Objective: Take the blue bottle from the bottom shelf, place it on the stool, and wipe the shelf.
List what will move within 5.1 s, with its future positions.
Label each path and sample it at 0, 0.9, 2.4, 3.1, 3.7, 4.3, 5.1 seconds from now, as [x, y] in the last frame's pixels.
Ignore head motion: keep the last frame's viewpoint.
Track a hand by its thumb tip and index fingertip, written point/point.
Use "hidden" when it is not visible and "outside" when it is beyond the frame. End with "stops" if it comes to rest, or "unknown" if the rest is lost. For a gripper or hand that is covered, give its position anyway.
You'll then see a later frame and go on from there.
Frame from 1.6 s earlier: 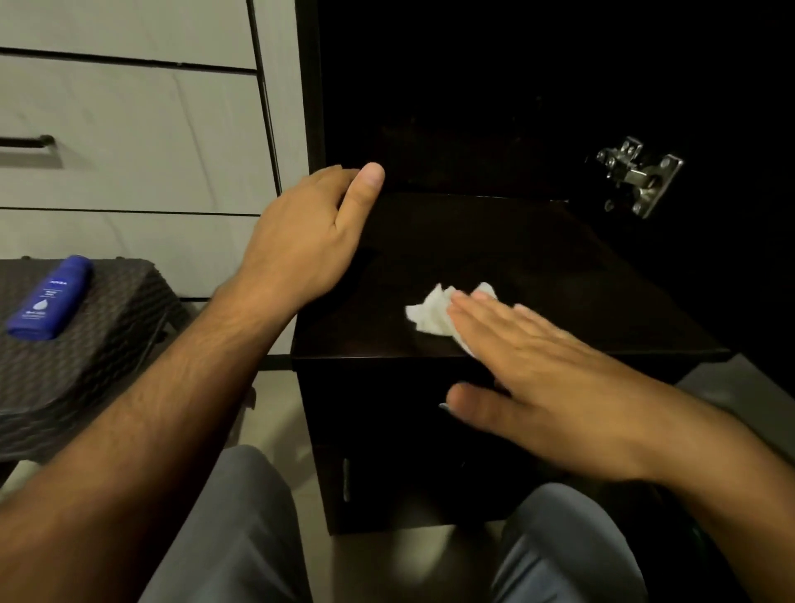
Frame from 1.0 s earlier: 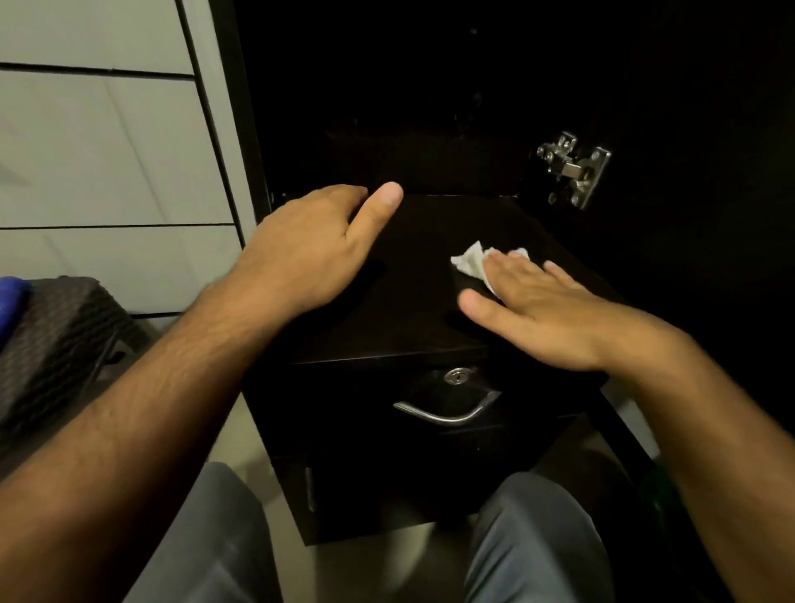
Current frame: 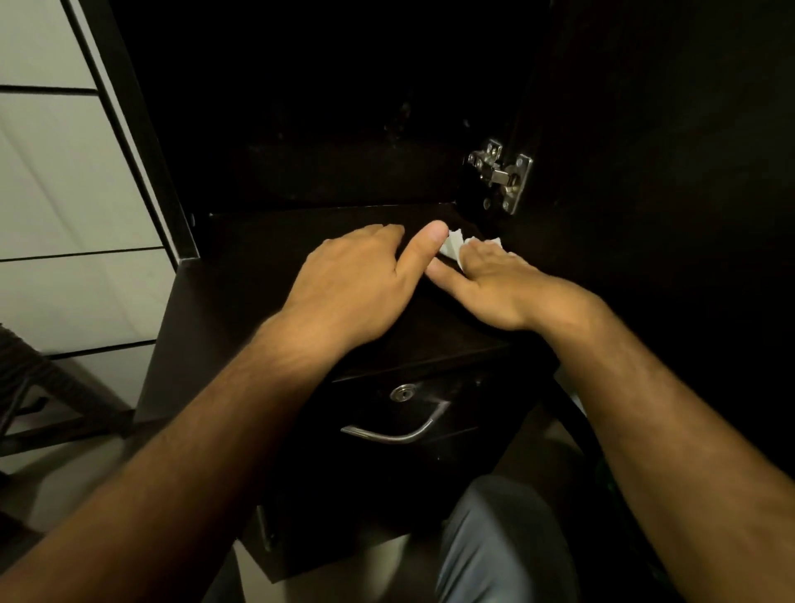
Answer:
crumpled white tissue: [462, 246] [462, 233] [368, 205] [444, 44] [427, 136] [424, 157] [475, 82]
left hand: [443, 223]/[414, 232] [401, 201]/[382, 223] [302, 185]/[298, 204] [366, 123]/[341, 123] [361, 152]/[344, 153] [370, 174]/[343, 148] [361, 188]/[324, 143]
right hand: [425, 262]/[460, 242] [405, 242]/[465, 240] [397, 214]/[377, 212] [467, 69]/[453, 62] [436, 116]/[431, 103] [432, 145]/[429, 146] [428, 82]/[436, 96]

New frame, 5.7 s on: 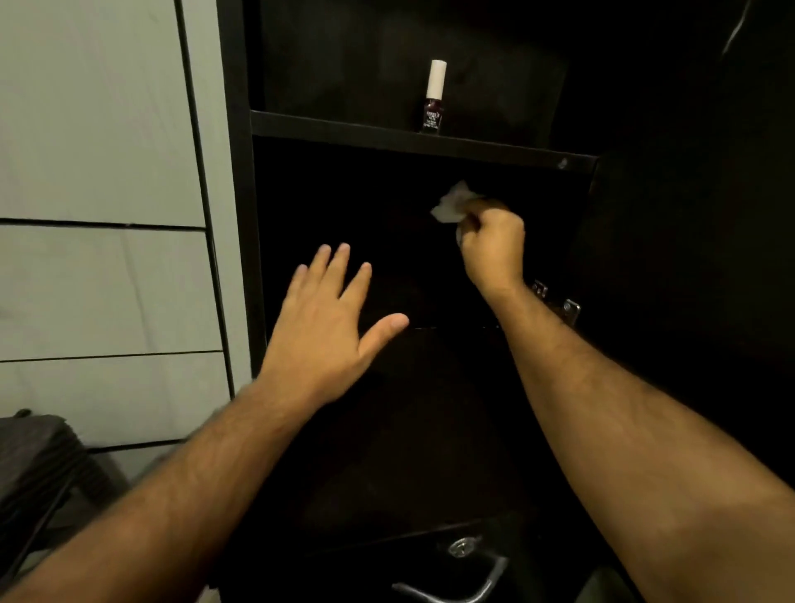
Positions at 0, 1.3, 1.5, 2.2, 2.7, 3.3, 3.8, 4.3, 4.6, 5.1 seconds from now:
crumpled white tissue: [456, 205] [384, 196] [362, 310] [322, 238] [390, 272] [356, 197] [319, 257] [286, 312] [284, 327] [280, 317]
left hand: [400, 312]/[368, 256] [292, 312]/[264, 220] [291, 307]/[262, 223] [274, 307]/[240, 229] [271, 302]/[240, 227] [254, 268]/[214, 180] [254, 269]/[211, 181] [255, 270]/[210, 186] [250, 271]/[197, 182] [229, 249]/[189, 182]
right hand: [470, 222]/[458, 205] [391, 209]/[380, 202] [383, 318]/[362, 312] [336, 246]/[329, 245] [402, 277]/[394, 274] [400, 173]/[378, 164] [297, 176]/[293, 164] [281, 310]/[276, 296] [285, 329]/[279, 332] [284, 316]/[271, 313]

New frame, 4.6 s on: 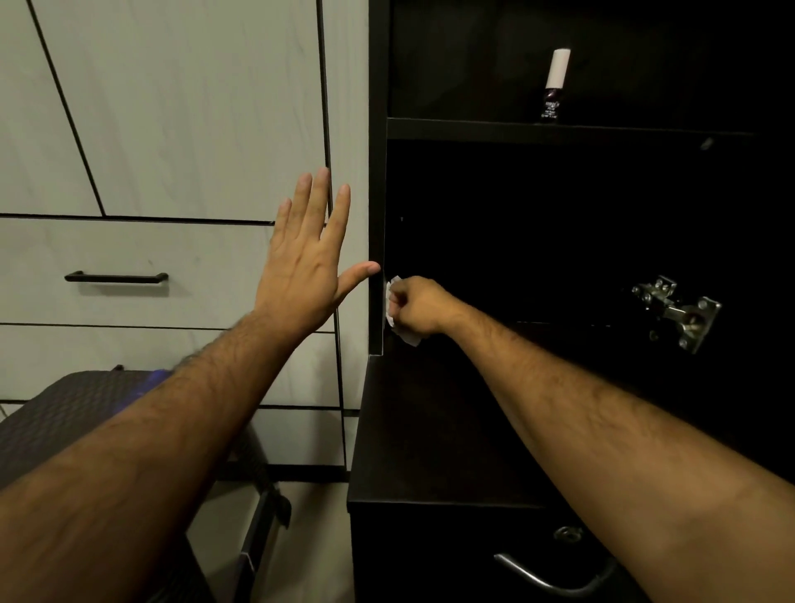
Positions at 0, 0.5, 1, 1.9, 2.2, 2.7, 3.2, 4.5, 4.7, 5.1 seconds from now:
crumpled white tissue: [395, 311] [395, 300] [391, 295] [384, 200] [386, 187] [398, 306] [446, 326] [500, 324] [477, 352] [512, 338]
left hand: [376, 258]/[339, 182] [361, 238]/[332, 183] [366, 216]/[341, 169] [327, 174]/[307, 132] [330, 174]/[311, 131] [369, 193]/[347, 144] [443, 250]/[427, 189] [464, 287]/[457, 246] [461, 290]/[455, 250] [474, 338]/[457, 284]
right hand: [395, 312]/[392, 315] [398, 300]/[389, 296] [388, 301]/[381, 295] [404, 153]/[396, 161] [411, 137]/[398, 144] [379, 281]/[388, 295] [440, 328]/[445, 327] [514, 323]/[502, 315] [486, 359]/[474, 354] [519, 340]/[519, 340]

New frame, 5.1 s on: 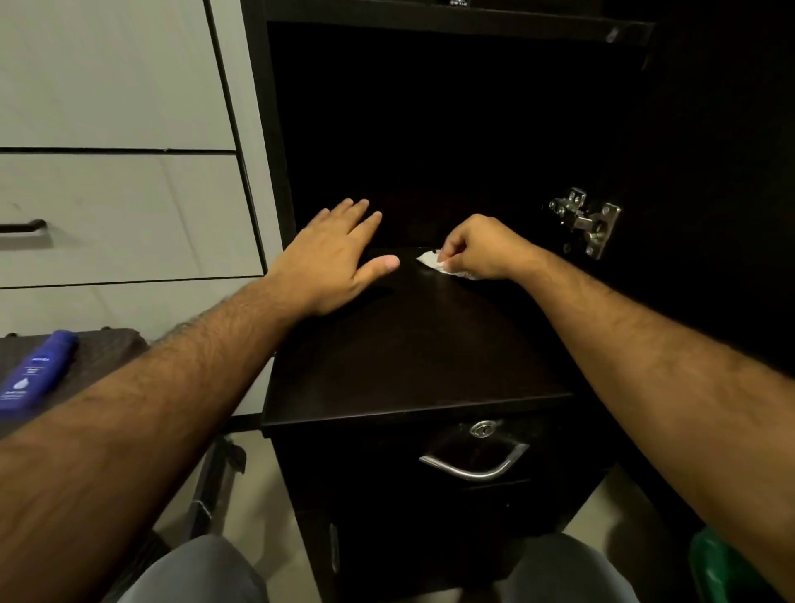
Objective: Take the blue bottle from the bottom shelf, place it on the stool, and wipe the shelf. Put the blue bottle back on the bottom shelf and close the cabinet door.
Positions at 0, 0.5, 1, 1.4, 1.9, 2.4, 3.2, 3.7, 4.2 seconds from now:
crumpled white tissue: [439, 262] [450, 251] [453, 281] [299, 91] outside outside outside outside outside
left hand: [392, 260]/[376, 207] [407, 264]/[383, 234] [379, 257]/[344, 220] [50, 38]/outside outside outside outside outside outside
right hand: [446, 264]/[445, 264] [462, 259]/[458, 260] [471, 293]/[456, 289] [334, 125]/[321, 89] outside outside outside outside [26, 343]/[42, 344]

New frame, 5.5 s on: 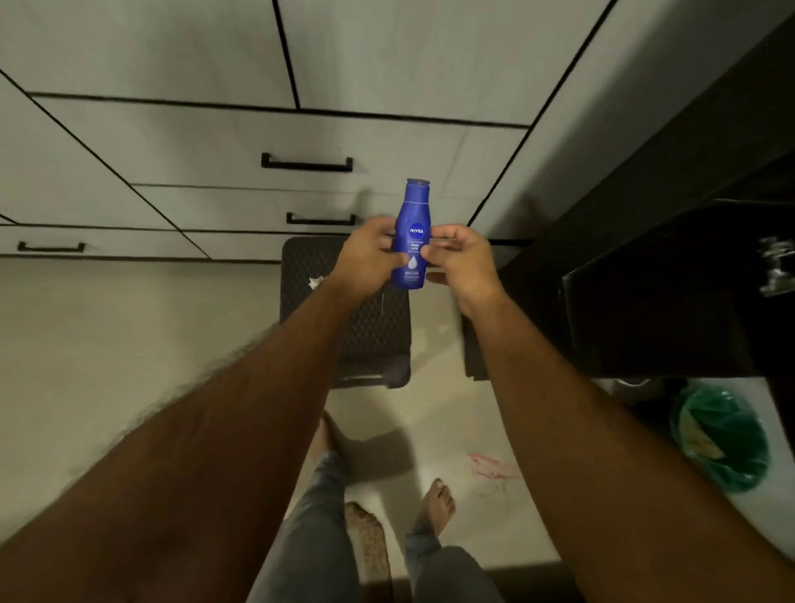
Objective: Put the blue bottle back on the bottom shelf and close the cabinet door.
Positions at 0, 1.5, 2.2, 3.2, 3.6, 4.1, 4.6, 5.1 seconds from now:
blue lotion bottle: [412, 235] outside outside [710, 251] [701, 240] stops
left hand: [405, 265]/[398, 231] outside outside [668, 257]/[666, 231] [663, 248]/[657, 222] [659, 244]/[651, 219] [658, 249]/[647, 220] [697, 295]/[688, 263]
right hand: [422, 252]/[429, 237] outside outside [681, 262]/[696, 250] [673, 250]/[682, 237] [669, 248]/[678, 237] [676, 254]/[684, 234] [711, 287]/[718, 272]

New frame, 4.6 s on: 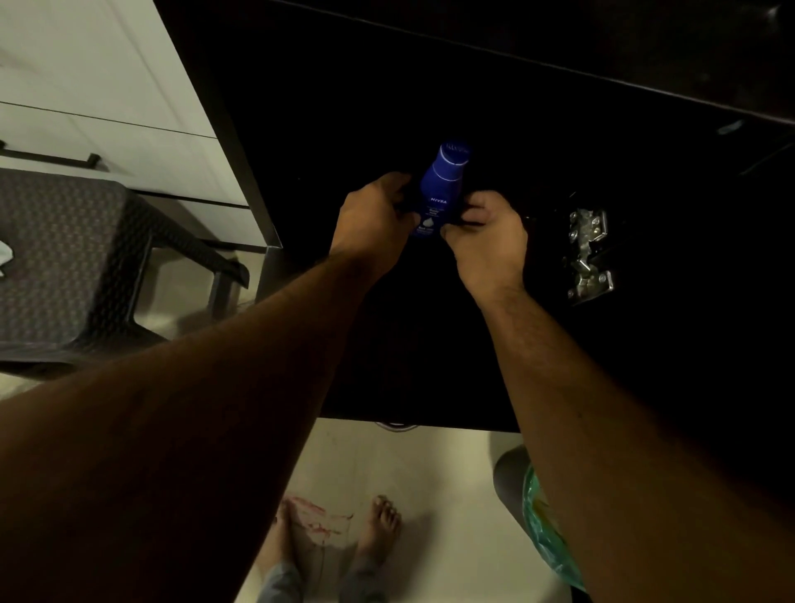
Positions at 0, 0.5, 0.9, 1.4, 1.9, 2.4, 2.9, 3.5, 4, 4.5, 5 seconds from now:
dark mirrored cabinet door: [714, 336] [714, 336] [714, 336] [714, 336] [714, 336] [714, 336] hidden outside outside outside outside
left hand: [414, 214]/[403, 168] [401, 281]/[397, 223] [408, 434]/[393, 270] unknown
right hand: [443, 226]/[462, 199] [455, 275]/[476, 253] [463, 390]/[511, 316] unknown

